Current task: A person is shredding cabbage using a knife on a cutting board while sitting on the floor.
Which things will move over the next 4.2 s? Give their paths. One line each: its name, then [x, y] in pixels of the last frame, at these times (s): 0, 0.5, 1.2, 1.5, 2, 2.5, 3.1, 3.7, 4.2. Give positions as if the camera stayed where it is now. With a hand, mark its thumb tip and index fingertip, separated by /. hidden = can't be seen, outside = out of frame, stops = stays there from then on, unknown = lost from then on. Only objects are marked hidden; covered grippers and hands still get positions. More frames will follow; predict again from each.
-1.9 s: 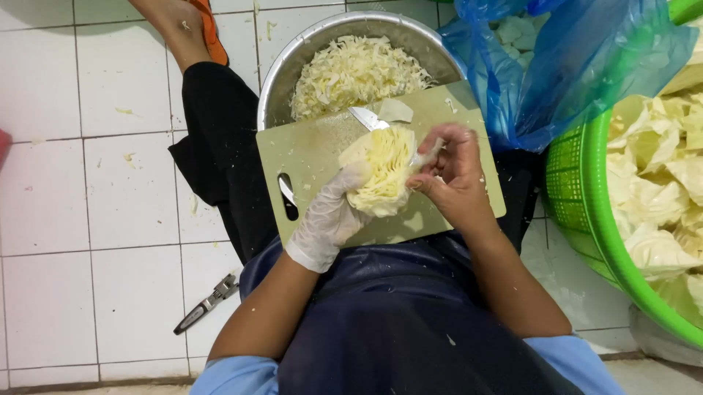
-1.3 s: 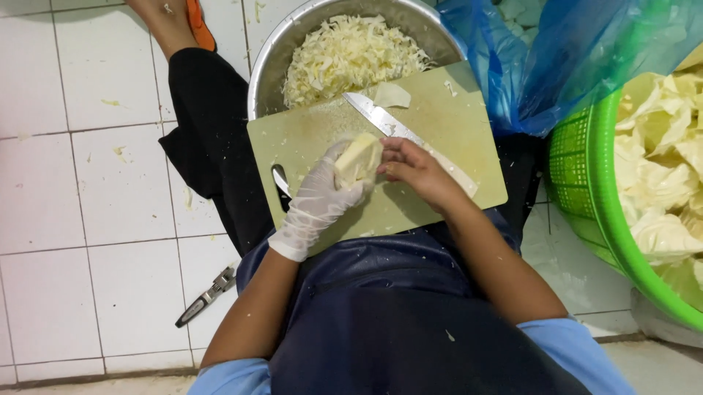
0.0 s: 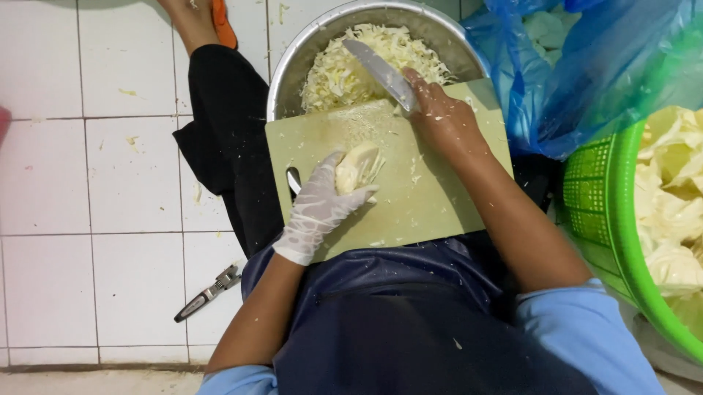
pale cabbage wedge: [358, 170] [355, 149] [382, 157] [377, 160] [378, 161] [395, 173] [401, 187] [375, 175] [372, 180]
kitchen knife with pale handle: [402, 92] [413, 124] [431, 123] [437, 125] [442, 126] [457, 130] [463, 136] [426, 146] [432, 145]
small cabbage leaf piece: [400, 110] [400, 154] [424, 158] [427, 158] hidden hidden hidden hidden hidden
left hand: [378, 190]/[342, 151] [354, 161]/[346, 127] [397, 183]/[366, 146] [388, 178]/[364, 134] [391, 181]/[363, 135] [396, 198]/[373, 157] [411, 239]/[400, 155] [368, 180]/[376, 151] [357, 190]/[370, 159]
right hand: [414, 112]/[408, 70] [410, 158]/[418, 119] [416, 162]/[437, 113] [415, 162]/[440, 112] [428, 155]/[440, 117] [428, 159]/[455, 116] [434, 163]/[459, 114] [408, 173]/[418, 127] [416, 173]/[425, 127]

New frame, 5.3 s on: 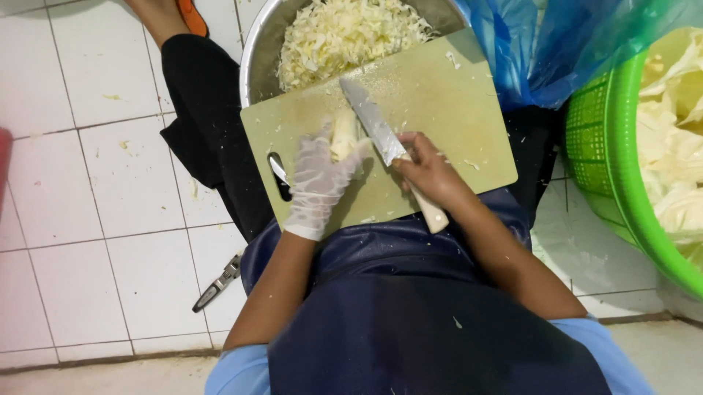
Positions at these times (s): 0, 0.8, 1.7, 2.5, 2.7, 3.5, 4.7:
pale cabbage wedge: [344, 136] [337, 137] [338, 137] [328, 140] [323, 143] [316, 147] [323, 147]
kitchen knife with pale handle: [390, 149] [360, 134] [360, 129] [358, 144] [368, 146] [344, 142] [381, 151]
left hand: [372, 147]/[330, 124] [354, 132]/[324, 128] [337, 123]/[326, 121] [324, 140]/[298, 135] [315, 133]/[283, 117] [344, 168]/[307, 142] [357, 175]/[338, 140]
right hand: [394, 165]/[395, 141] [386, 173]/[375, 143] [384, 163]/[376, 138] [385, 181]/[372, 152] [386, 172]/[385, 142] [377, 180]/[362, 154] [397, 179]/[398, 151]

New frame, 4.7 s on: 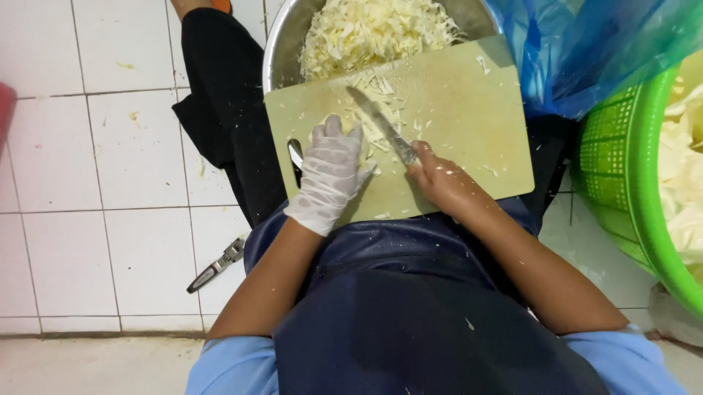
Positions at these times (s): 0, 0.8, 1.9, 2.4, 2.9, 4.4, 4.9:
pale cabbage wedge: [341, 134] [349, 126] [342, 140] [340, 142] [346, 141] stops
kitchen knife with pale handle: [398, 144] [410, 143] [394, 163] [387, 158] [388, 137] [399, 152] [410, 160]
left hand: [371, 166]/[356, 128] [376, 161]/[369, 120] [365, 158]/[342, 137] [354, 157]/[339, 141] [360, 170]/[311, 134] [373, 176]/[333, 120] [376, 173]/[336, 128]
right hand: [412, 173]/[414, 146] [428, 175]/[429, 152] [424, 199]/[417, 177] [420, 195]/[414, 175] [404, 168]/[403, 147] [417, 183]/[420, 163] [427, 193]/[429, 172]

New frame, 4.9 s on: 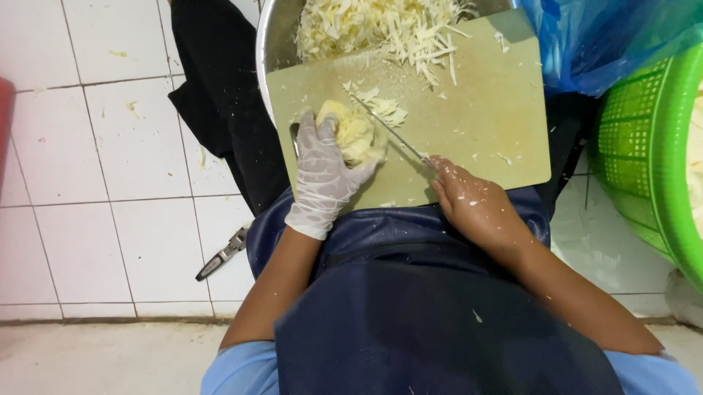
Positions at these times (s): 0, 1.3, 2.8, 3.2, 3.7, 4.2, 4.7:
kitchen knife with pale handle: [413, 149] [397, 152] [402, 102] [390, 152] [374, 132] [370, 123] [387, 133]
left hand: [378, 163]/[335, 117] [355, 140]/[348, 128] [356, 141]/[345, 136] stops
right hand: [430, 184]/[433, 161] [436, 190]/[420, 163] [416, 126]/[422, 116] [434, 189]/[415, 163] [404, 164]/[388, 140] [385, 148]/[385, 134] [397, 160]/[402, 144]

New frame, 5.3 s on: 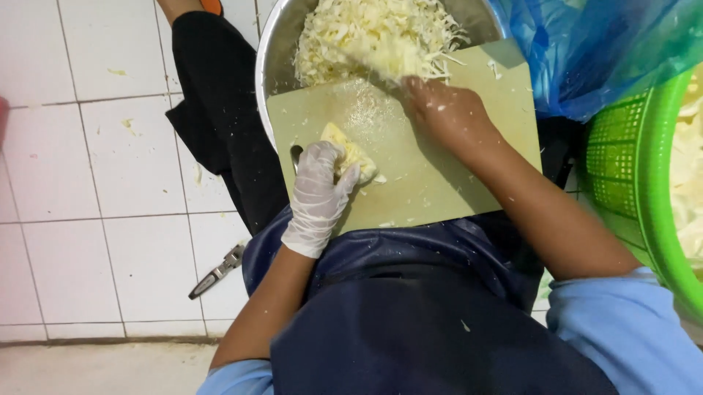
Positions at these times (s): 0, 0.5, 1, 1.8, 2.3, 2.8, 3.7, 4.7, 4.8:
pale cabbage wedge: [348, 155] [345, 153] [366, 146] [357, 152] [357, 152] [357, 152] [358, 152] [353, 148] [351, 150]
kitchen knife with pale handle: [393, 86] [361, 128] [377, 126] [398, 164] [386, 173] [387, 169] [410, 180] [435, 118] [448, 115]
left hand: [358, 168]/[342, 159] [362, 185]/[316, 130] [381, 180]/[352, 125] [321, 154]/[254, 99] unknown
right hand: [413, 110]/[411, 87] [365, 172]/[378, 142] [376, 169]/[388, 139] [410, 191]/[412, 169] [404, 204]/[407, 177] [406, 201]/[406, 176] [427, 212]/[431, 191] [433, 169]/[450, 130] [445, 166]/[463, 129]

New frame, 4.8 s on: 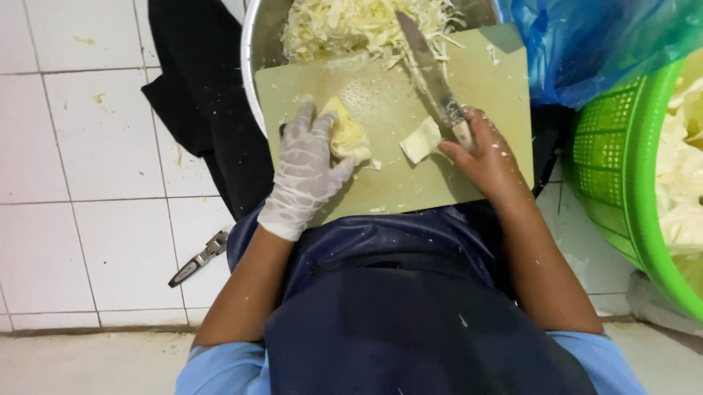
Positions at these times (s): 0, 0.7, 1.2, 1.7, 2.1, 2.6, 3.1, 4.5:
kitchen knife with pale handle: [446, 99] [458, 115] [416, 148] [400, 160] [384, 129] [398, 133] [392, 136] [399, 144]
squarish cabbage leaf piece: [421, 140] [445, 137] stops
left hand: [358, 161]/[341, 120] [412, 160]/[412, 134] [377, 154]/[340, 97] [366, 147]/[341, 119] [366, 150]/[341, 122] [367, 150]/[343, 123] [362, 157]/[341, 124] [364, 140]/[353, 130]
right hand: [441, 151]/[460, 114] [465, 150]/[474, 128] [433, 179]/[435, 159] [426, 195]/[421, 173] [401, 159]/[403, 133] [408, 167]/[415, 144] [401, 168]/[408, 146] [408, 177]/[416, 153]

